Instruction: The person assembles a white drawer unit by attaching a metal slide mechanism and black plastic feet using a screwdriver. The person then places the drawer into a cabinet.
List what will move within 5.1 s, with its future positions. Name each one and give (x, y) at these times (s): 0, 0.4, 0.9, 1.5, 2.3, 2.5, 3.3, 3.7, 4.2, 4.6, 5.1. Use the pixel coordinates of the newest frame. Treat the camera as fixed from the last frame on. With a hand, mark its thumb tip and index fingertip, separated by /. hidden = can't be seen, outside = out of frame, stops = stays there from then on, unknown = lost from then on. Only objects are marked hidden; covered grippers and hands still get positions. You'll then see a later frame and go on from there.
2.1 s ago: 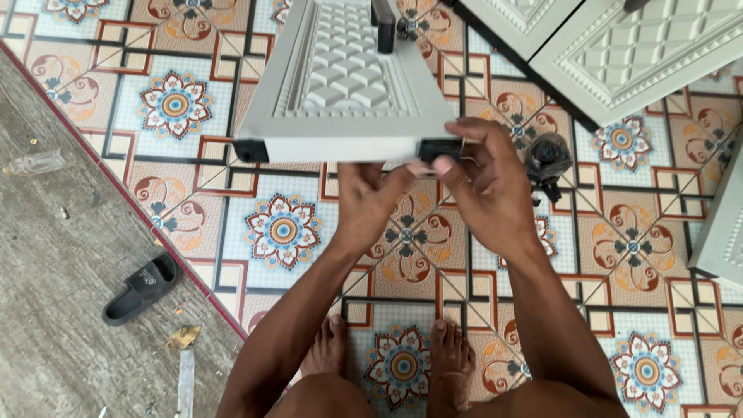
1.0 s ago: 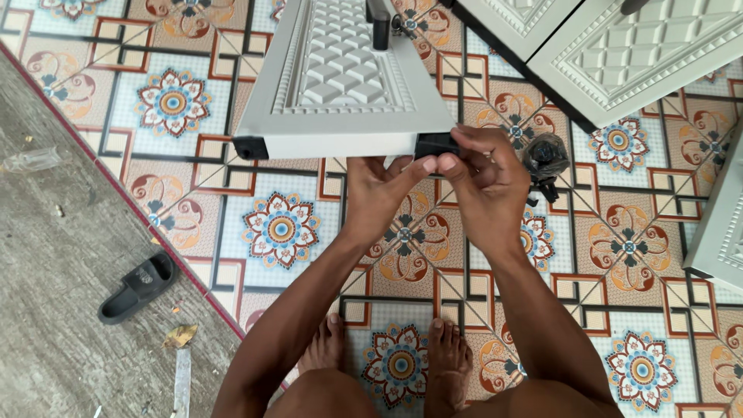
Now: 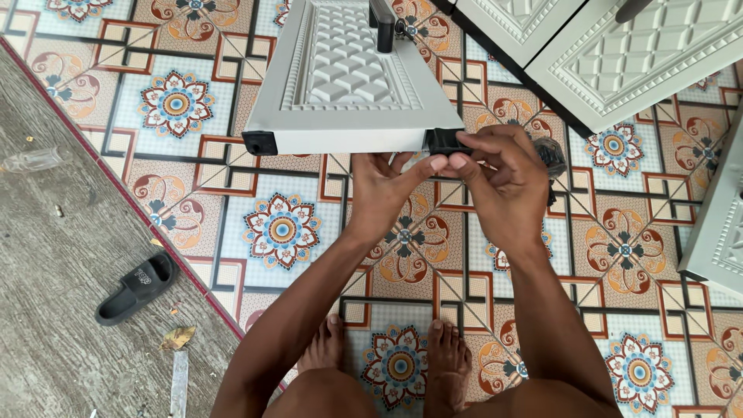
white cabinet door with handle and key lock: (351, 60) (349, 61) (344, 60) (342, 75) (346, 101) (337, 117) stops
white cabinet door with handle, no lock: (720, 221) (720, 221) (720, 221) (720, 221) (720, 221) (720, 221) (720, 221) (720, 221) outside outside outside
left hand: (436, 161)/(401, 119) (435, 162)/(408, 123) (428, 150)/(414, 134) (416, 183)/(403, 160) (356, 199)/(327, 174) (427, 199)/(424, 174) (650, 272)/(656, 262) (656, 279)/(655, 272) (641, 257)/(630, 258) (640, 250)/(615, 246) (611, 255)/(598, 253)
right hand: (456, 158)/(459, 139) (454, 153)/(459, 134) (442, 145)/(456, 135) (439, 144)/(431, 115) (415, 203)/(418, 190) (456, 211)/(453, 202) (731, 340)/(714, 331) (731, 305)/(709, 305) outside/(722, 272) (650, 320)/(619, 308) outside

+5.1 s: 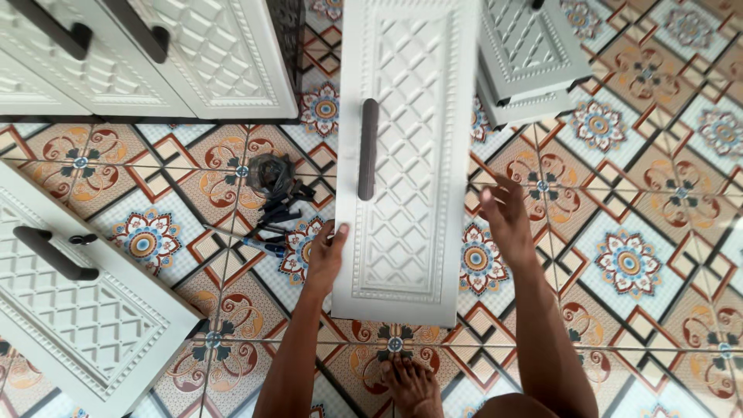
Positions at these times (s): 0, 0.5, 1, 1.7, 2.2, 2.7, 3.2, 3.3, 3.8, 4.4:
white cabinet door with handle and key lock: (67, 296) (67, 296) (67, 296) (67, 296) (44, 299) outside outside outside outside outside
white cabinet door with handle, no lock: (404, 151) (388, 93) (329, 106) outside (166, 294) (164, 306) (85, 318) (68, 327) (63, 301) (63, 301)
left hand: (347, 227)/(352, 224) (327, 170)/(320, 153) (268, 182)/(265, 160) outside (101, 399)/outside outside outside outside (172, 250)/(158, 235) (421, 128)/(418, 120)
right hand: (483, 196)/(489, 185) (462, 169)/(481, 111) (406, 172)/(416, 120) outside/(47, 162) (173, 222)/(204, 205) (188, 229)/(210, 225) (153, 267)/(166, 256) (149, 272)/(161, 260) (258, 215)/(256, 216) (563, 86)/(557, 86)

